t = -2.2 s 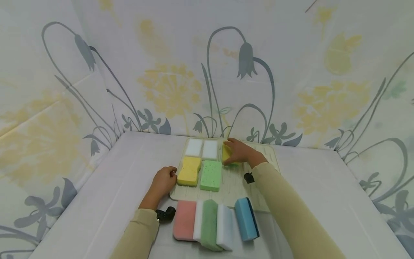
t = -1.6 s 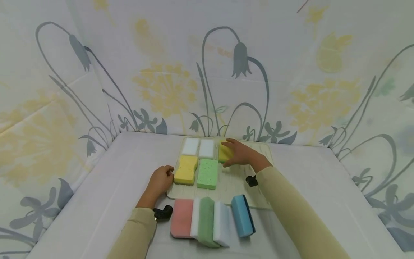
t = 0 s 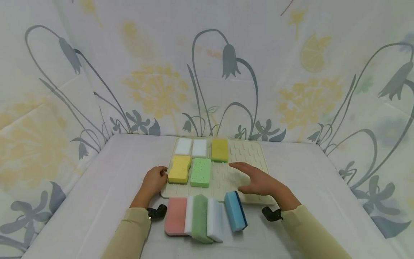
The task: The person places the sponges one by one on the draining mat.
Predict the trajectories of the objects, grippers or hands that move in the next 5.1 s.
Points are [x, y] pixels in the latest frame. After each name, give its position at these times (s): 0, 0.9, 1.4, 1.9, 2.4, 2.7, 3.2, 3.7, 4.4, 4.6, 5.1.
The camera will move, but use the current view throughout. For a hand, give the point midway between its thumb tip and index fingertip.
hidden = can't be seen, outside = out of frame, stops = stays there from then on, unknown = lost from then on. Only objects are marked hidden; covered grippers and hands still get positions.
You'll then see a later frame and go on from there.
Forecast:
blue sponge with dark scouring pad: [235, 211] [235, 211] [233, 211] [233, 213] [241, 213] [241, 213] [239, 206] [235, 195] [228, 183] [226, 181] [223, 177]
right hand: [236, 175] [233, 193] [224, 213] [228, 220] [238, 217] [237, 215] [234, 208] [230, 196] [224, 183] [222, 181] [218, 176]

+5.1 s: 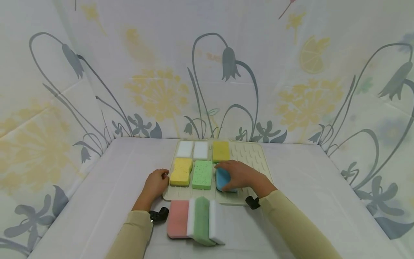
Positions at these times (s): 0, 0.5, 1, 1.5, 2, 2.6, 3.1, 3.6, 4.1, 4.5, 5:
white foam sponge: [216, 222] [216, 222] [216, 222] [216, 222] [216, 222] [216, 222] [215, 222] [218, 216] [224, 204] [228, 193] [233, 175]
right hand: [219, 178] [219, 177] [219, 178] [221, 185] [219, 201] [217, 214] [215, 216] [216, 213] [223, 202] [227, 191] [232, 175]

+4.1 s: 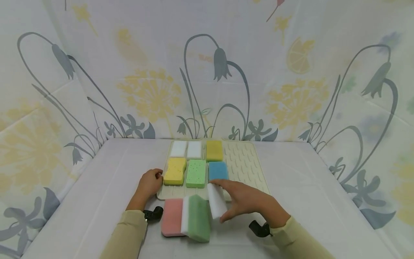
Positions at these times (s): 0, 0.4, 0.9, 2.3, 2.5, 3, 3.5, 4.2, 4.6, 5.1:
white foam sponge: [217, 201] [221, 190] [225, 172] [232, 151] stops
right hand: [216, 199] [220, 189] [225, 172] [231, 152] [231, 151] [230, 150] [230, 152] [229, 154] [229, 157] [229, 164]

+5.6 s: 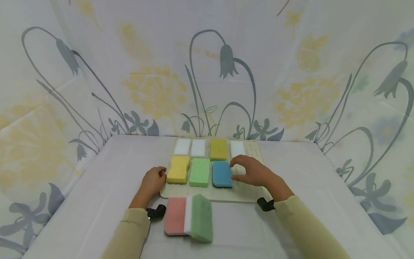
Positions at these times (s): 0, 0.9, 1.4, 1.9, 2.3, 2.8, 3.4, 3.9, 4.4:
muted green sponge: [202, 218] [202, 218] [202, 218] [202, 218] [202, 218] [204, 217] [214, 207] [224, 195] [233, 183]
right hand: [232, 173] [215, 196] [206, 209] [202, 213] [200, 213] [202, 212] [215, 204] [224, 193] [233, 181]

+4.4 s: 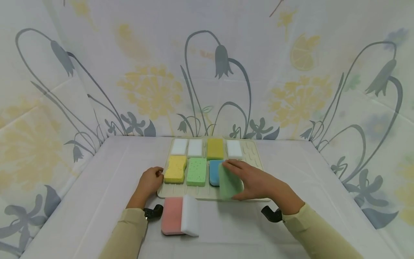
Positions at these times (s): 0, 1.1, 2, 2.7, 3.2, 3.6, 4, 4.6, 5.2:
muted green sponge: [230, 181] [239, 173] stops
right hand: [229, 180] [238, 169] [237, 172] [236, 173] [236, 175] [229, 177] [214, 187] [199, 204] [191, 210]

